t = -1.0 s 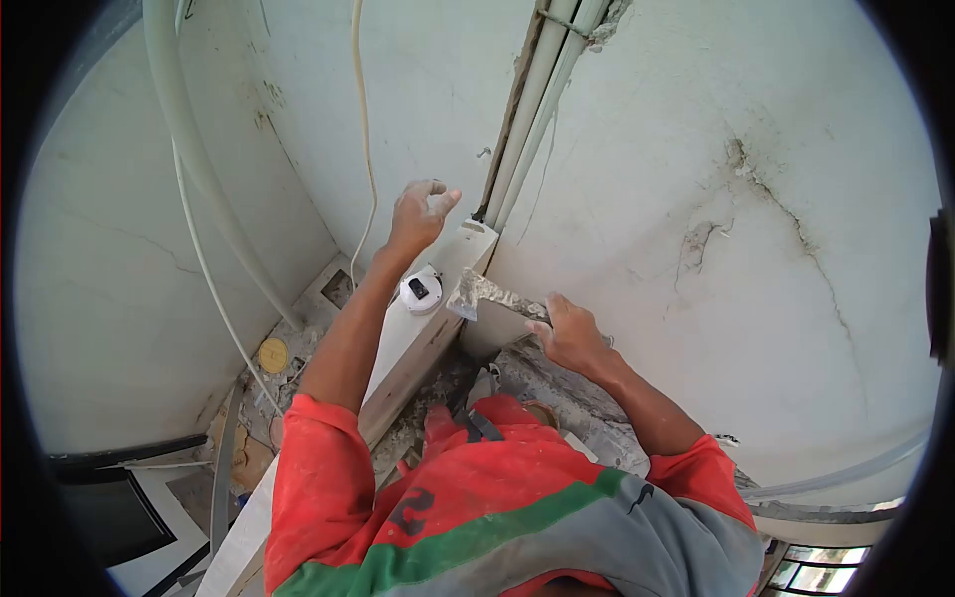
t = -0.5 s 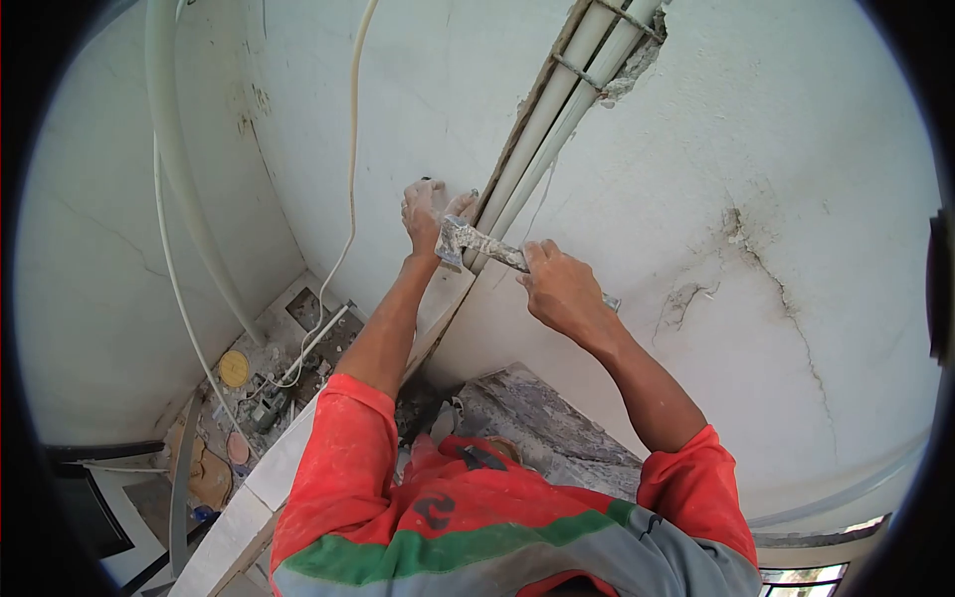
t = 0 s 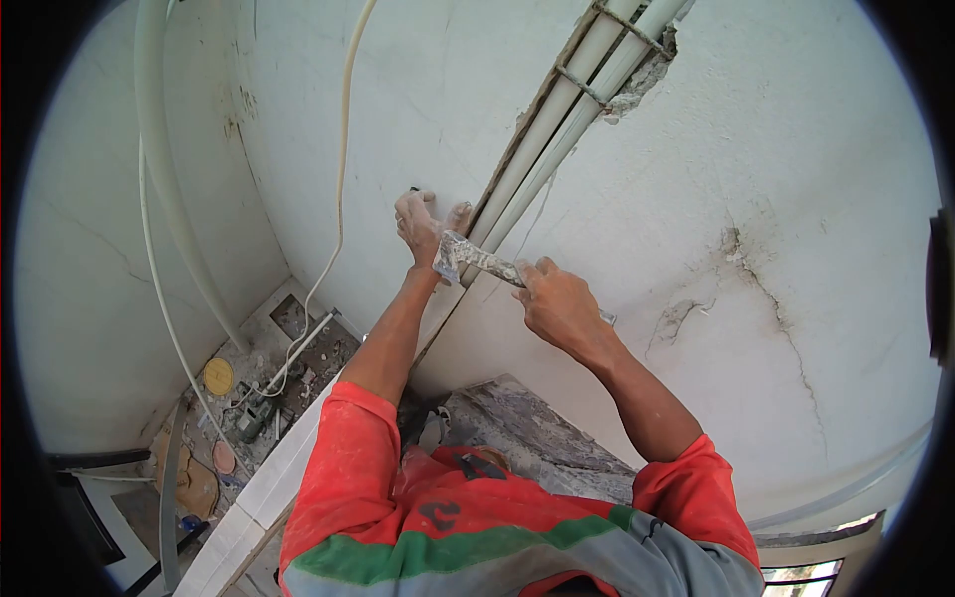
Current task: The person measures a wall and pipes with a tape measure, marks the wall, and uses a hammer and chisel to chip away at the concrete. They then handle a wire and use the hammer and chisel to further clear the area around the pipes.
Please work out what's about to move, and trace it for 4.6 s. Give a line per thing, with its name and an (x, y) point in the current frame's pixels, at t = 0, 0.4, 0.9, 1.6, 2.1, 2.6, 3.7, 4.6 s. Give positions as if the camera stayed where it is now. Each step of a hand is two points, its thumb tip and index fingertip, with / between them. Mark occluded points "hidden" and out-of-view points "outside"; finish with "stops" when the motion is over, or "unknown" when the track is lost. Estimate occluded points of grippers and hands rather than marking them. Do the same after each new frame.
plaster-crusted hatchet hammer: (491, 264) (489, 285) (491, 257) (488, 264) (475, 253) (482, 235) (497, 380) (462, 268)
thin white string: hidden hidden hidden hidden hidden hidden (439, 247) (351, 304)
left hand: (467, 206)/(429, 196) (469, 204)/(428, 196) (469, 204)/(428, 196) (467, 206)/(429, 197) (462, 207)/(429, 196) (461, 209)/(430, 200) (427, 288)/(417, 300) (254, 412)/(257, 402)
right hand: (522, 294)/(526, 271) (523, 295)/(525, 276) (523, 288)/(530, 271) (525, 296)/(537, 288) (501, 291)/(516, 289) (499, 277)/(515, 280) (508, 406)/(510, 409) (477, 312)/(489, 301)

